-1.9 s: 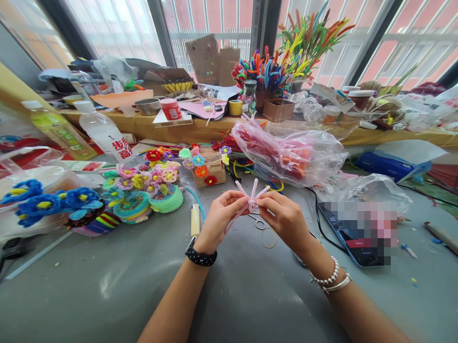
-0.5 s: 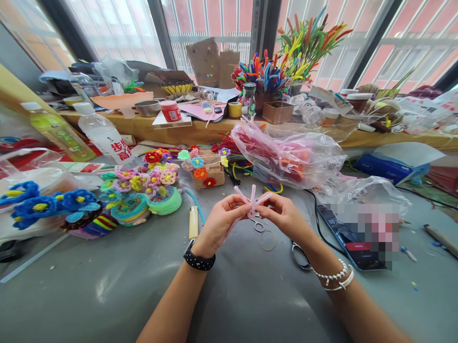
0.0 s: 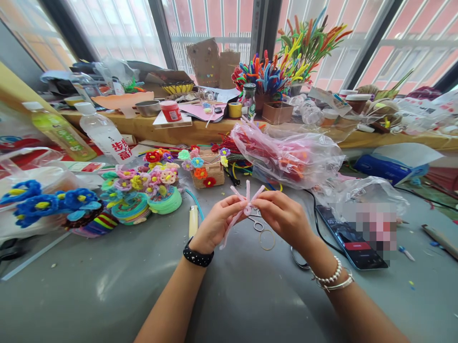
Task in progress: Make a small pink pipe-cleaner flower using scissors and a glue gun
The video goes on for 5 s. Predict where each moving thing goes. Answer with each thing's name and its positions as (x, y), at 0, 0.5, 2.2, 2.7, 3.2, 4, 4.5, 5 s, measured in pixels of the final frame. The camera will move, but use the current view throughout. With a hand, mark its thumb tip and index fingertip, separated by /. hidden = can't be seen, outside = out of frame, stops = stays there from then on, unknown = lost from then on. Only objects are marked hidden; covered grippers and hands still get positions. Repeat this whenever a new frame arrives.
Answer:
left hand: (232, 206)/(230, 205) (233, 206)/(232, 208) (231, 209)/(234, 206) (229, 200)/(224, 198) (234, 205)/(230, 203) (235, 208)/(235, 206) (240, 206)/(241, 208) (240, 207)/(242, 208)
right hand: (248, 210)/(237, 206) (245, 214)/(235, 212) (238, 208)/(241, 217) (245, 207)/(241, 206) (242, 213)/(235, 208) (243, 208)/(243, 211) (242, 208)/(243, 212) (245, 207)/(248, 212)

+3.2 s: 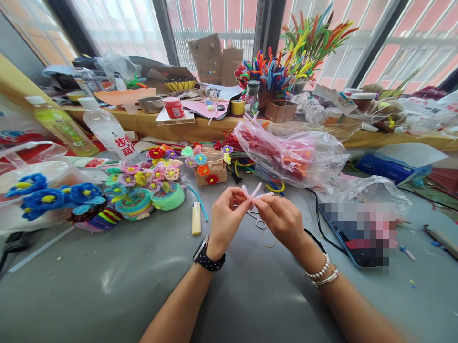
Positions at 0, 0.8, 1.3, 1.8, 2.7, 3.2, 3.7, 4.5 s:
pink pipe-cleaner flower: (251, 199) (255, 199) (255, 199) (255, 201) (255, 200) (257, 192) (250, 195) (253, 200)
left hand: (238, 202)/(233, 199) (238, 205)/(238, 202) (243, 203)/(244, 205) (243, 204)/(245, 205) (242, 203)/(240, 207) (238, 202)/(243, 214) (232, 196)/(236, 198) (236, 200)/(237, 200)
right hand: (244, 210)/(238, 204) (246, 205)/(246, 208) (245, 204)/(246, 208) (248, 204)/(251, 209) (248, 204)/(247, 203) (254, 191)/(252, 191) (244, 202)/(242, 198) (248, 199)/(251, 198)

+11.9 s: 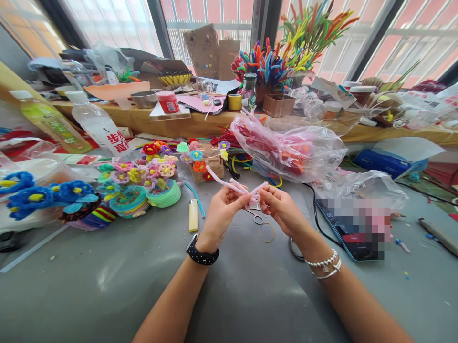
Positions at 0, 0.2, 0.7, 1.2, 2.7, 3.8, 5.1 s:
left hand: (236, 199)/(231, 193) (238, 200)/(231, 194) (248, 212)/(238, 199) (242, 203)/(237, 195) (235, 198)/(234, 195) (232, 195)/(229, 195) (234, 199)/(234, 196)

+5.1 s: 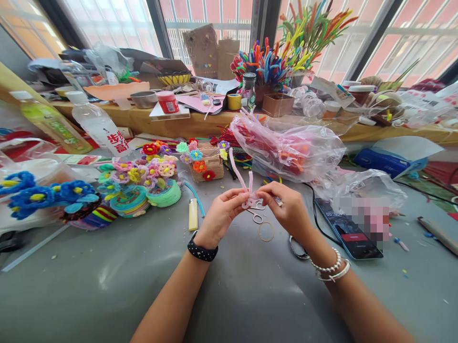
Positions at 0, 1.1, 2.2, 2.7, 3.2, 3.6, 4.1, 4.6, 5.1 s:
left hand: (234, 198)/(234, 195) (232, 197)/(232, 195) (234, 204)/(242, 201) (233, 198)/(232, 197) (231, 199)/(237, 200) (231, 197)/(231, 196) stops
right hand: (245, 197)/(241, 201) (248, 195)/(243, 190) (238, 200)/(238, 201) (242, 202)/(236, 198) (238, 200)/(234, 200) (244, 195)/(236, 201) stops

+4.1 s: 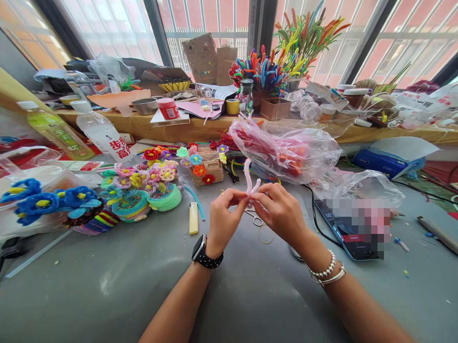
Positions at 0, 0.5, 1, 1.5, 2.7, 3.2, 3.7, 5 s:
right hand: (240, 203)/(236, 202) (237, 202)/(237, 202) (238, 203)/(237, 203) (240, 207)/(240, 215) (240, 201)/(238, 203) (244, 197)/(241, 195) (242, 198)/(243, 201) (250, 191)/(245, 193)

